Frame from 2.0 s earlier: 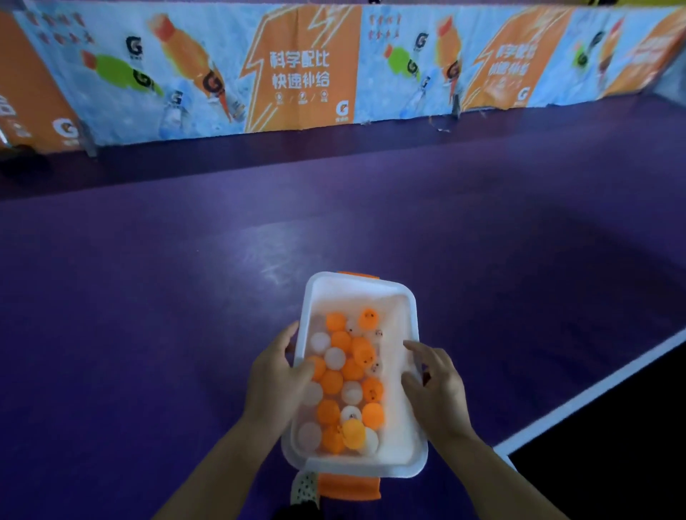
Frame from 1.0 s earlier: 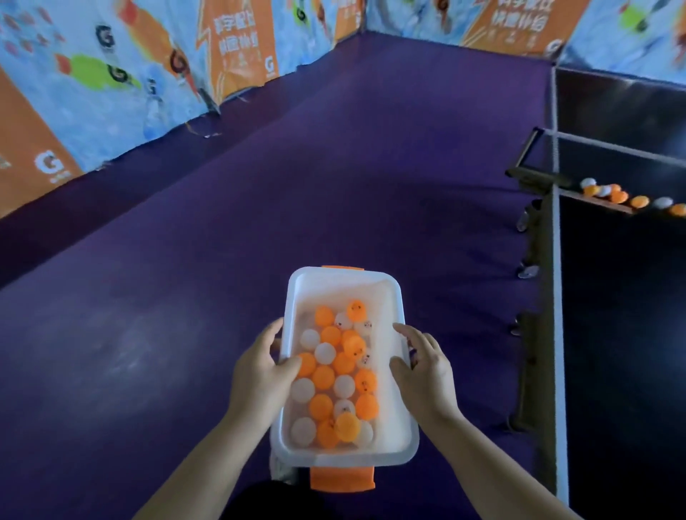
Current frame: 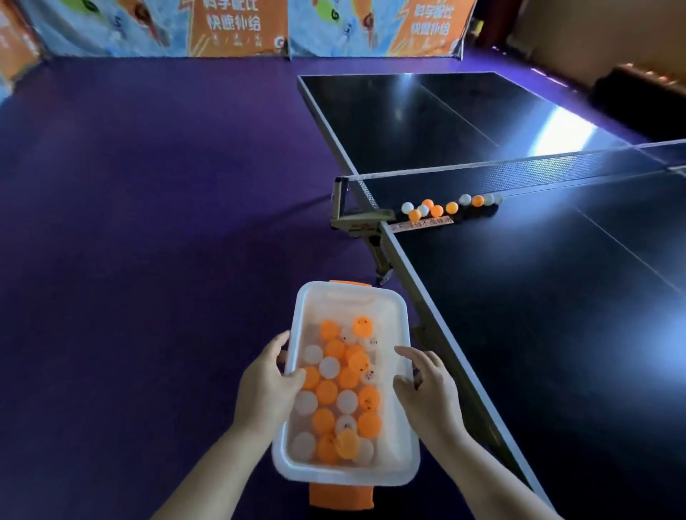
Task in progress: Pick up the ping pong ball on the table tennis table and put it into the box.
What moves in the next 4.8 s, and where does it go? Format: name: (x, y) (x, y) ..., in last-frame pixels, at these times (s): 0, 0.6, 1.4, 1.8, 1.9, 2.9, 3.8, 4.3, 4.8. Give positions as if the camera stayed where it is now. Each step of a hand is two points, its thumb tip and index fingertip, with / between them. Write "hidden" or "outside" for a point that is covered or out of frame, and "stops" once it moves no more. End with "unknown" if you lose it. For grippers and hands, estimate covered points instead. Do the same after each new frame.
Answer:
translucent plastic box with orange latches: (347, 384) (417, 246) (501, 224) stops
orange ping pong ball: (415, 215) (415, 215) (415, 215) (415, 215) (417, 215) (444, 213) (473, 231) stops
white ping pong ball: (422, 211) (422, 211) (422, 211) (422, 211) (422, 211) (422, 211) (424, 222) (466, 212) (474, 239)
left hand: (301, 368)/(291, 328) (391, 224)/(387, 205) (484, 200)/(492, 192) (464, 199)/(468, 194) (441, 201)/(442, 195) (452, 198)/(451, 201) (425, 216)/(430, 210) (477, 185)/(476, 185) (442, 202)/(445, 195)
right hand: (396, 374)/(392, 345) (454, 248)/(452, 233) (526, 242)/(529, 235) (521, 246)/(535, 236) (512, 247)/(529, 232) (499, 247)/(513, 235) (503, 248)/(513, 241) (501, 251)/(510, 242) (500, 250)/(508, 241)

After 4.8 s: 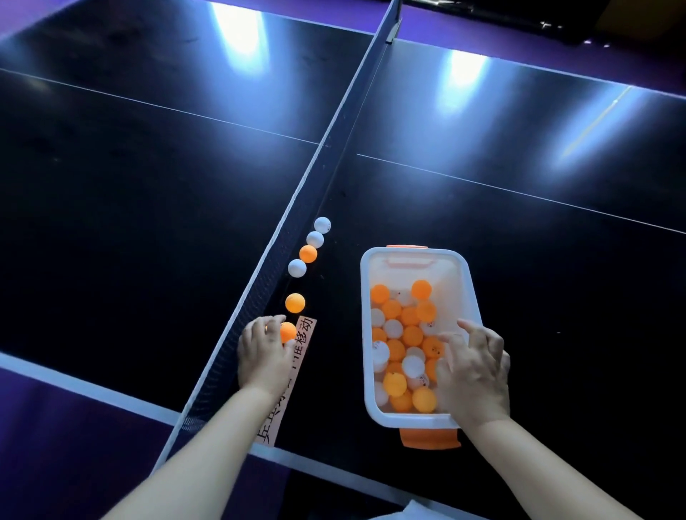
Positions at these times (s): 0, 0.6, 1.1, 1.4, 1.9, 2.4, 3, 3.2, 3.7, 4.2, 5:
orange ping pong ball: (287, 331) (289, 336) (406, 330) hidden hidden hidden hidden hidden hidden hidden hidden
orange ping pong ball: (295, 303) (295, 303) (295, 303) (295, 303) (292, 303) (394, 314) (406, 302) stops
white ping pong ball: (297, 268) (297, 268) (297, 268) (297, 268) (297, 268) (297, 268) (297, 268) (303, 268) (336, 275) (438, 354) (438, 354)
left hand: (291, 336)/(280, 314) (295, 339)/(285, 318) (420, 336)/(395, 306) (401, 305)/(379, 275) (299, 315)/(305, 293) (414, 322)/(394, 290) (306, 286)/(302, 263) (308, 283)/(306, 264) (357, 263)/(344, 254) (325, 252)/(313, 243) (325, 244)/(301, 227)
right hand: (443, 368)/(438, 344) (442, 368)/(437, 343) (444, 365)/(439, 340) (443, 366)/(440, 340) (443, 366)/(440, 340) (442, 366)/(440, 339) (443, 366)/(442, 339) (441, 368)/(443, 339) (457, 365)/(451, 334) (462, 328)/(454, 321) (439, 256)/(440, 236)

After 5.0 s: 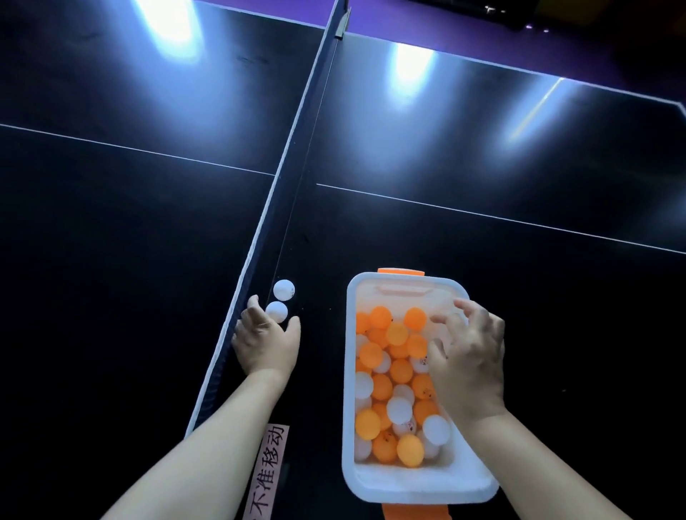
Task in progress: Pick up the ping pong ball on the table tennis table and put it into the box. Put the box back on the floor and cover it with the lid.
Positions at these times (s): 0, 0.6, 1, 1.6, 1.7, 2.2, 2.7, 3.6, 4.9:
translucent plastic box with orange latches: (416, 386) (416, 386) (416, 386) (416, 386) (416, 386) (409, 372) (423, 391) outside outside
white ping pong ball: (277, 311) (281, 343) (288, 351) (367, 337) (385, 340) hidden hidden hidden hidden
white ping pong ball: (284, 289) (284, 289) (284, 277) (426, 407) (426, 407) hidden hidden hidden hidden
left hand: (289, 323)/(255, 303) (293, 341)/(271, 326) (303, 351)/(280, 330) (393, 346)/(365, 315) (412, 353)/(380, 315) (373, 425)/(349, 389) (373, 458)/(377, 437) outside outside
right hand: (439, 346)/(437, 321) (289, 275)/(280, 258) (285, 280)/(278, 268) (492, 364)/(482, 380) (498, 390)/(488, 405) (484, 442)/(470, 426) (504, 485)/(487, 463) outside outside

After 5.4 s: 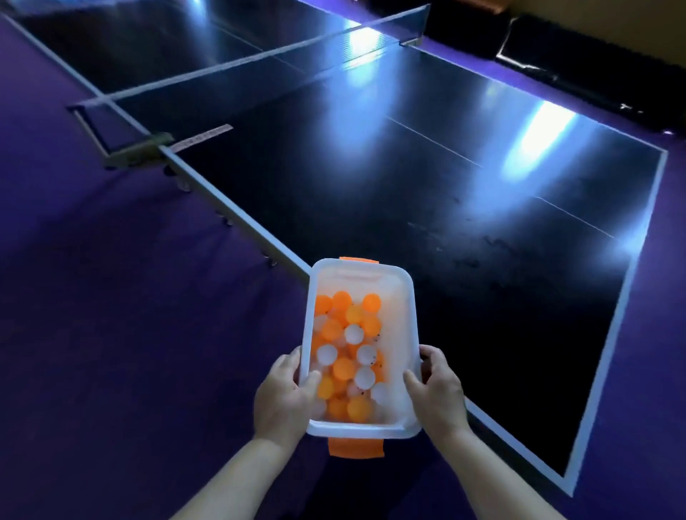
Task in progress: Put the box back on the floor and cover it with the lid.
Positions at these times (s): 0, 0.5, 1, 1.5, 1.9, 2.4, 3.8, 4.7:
translucent plastic box with orange latches: (361, 348) (281, 394) (313, 393) (342, 386) (344, 385) (346, 386) (342, 402) (315, 397)
blue lid with orange handle: hidden (406, 367) (406, 367) (406, 367) (406, 367) (402, 368) (346, 380) (319, 380)
left hand: (315, 369)/(314, 349) (243, 417)/(243, 403) (290, 405)/(287, 399) (324, 393)/(322, 388) (326, 390)/(322, 385) (335, 401)/(332, 389) (322, 390)/(318, 394) (302, 395)/(286, 388)
right hand: (404, 373)/(411, 351) (317, 408)/(325, 389) (336, 398)/(339, 386) (358, 394)/(362, 385) (393, 391)/(398, 387) (407, 388)/(412, 389) (353, 391)/(357, 383) (342, 373)/(341, 359)

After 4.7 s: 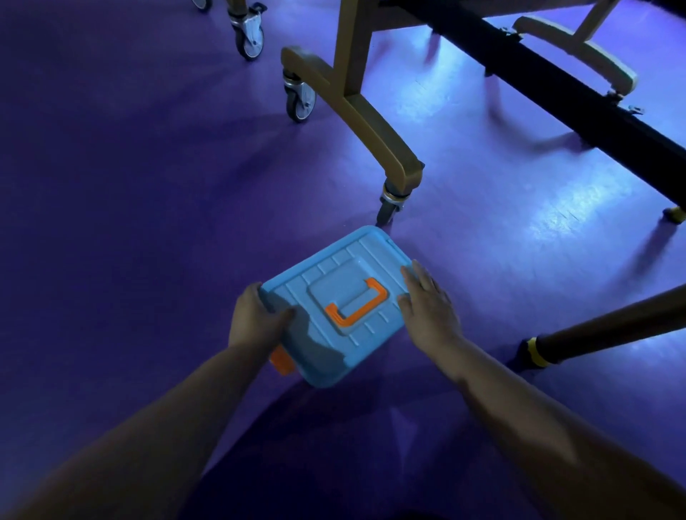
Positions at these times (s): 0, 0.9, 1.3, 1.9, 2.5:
translucent plastic box with orange latches: (327, 327) (349, 336) (349, 334) (371, 330) (454, 288)
blue lid with orange handle: (341, 302) (350, 312) (350, 312) (372, 306) (467, 264)
left hand: (298, 310)/(267, 289) (275, 315)/(270, 317) (279, 317)/(265, 306) (309, 316)/(297, 331) (391, 305)/(366, 294)
right hand: (403, 292)/(406, 263) (413, 304)/(423, 308) (423, 303)/(422, 313) (418, 324)/(427, 339) (464, 303)/(465, 306)

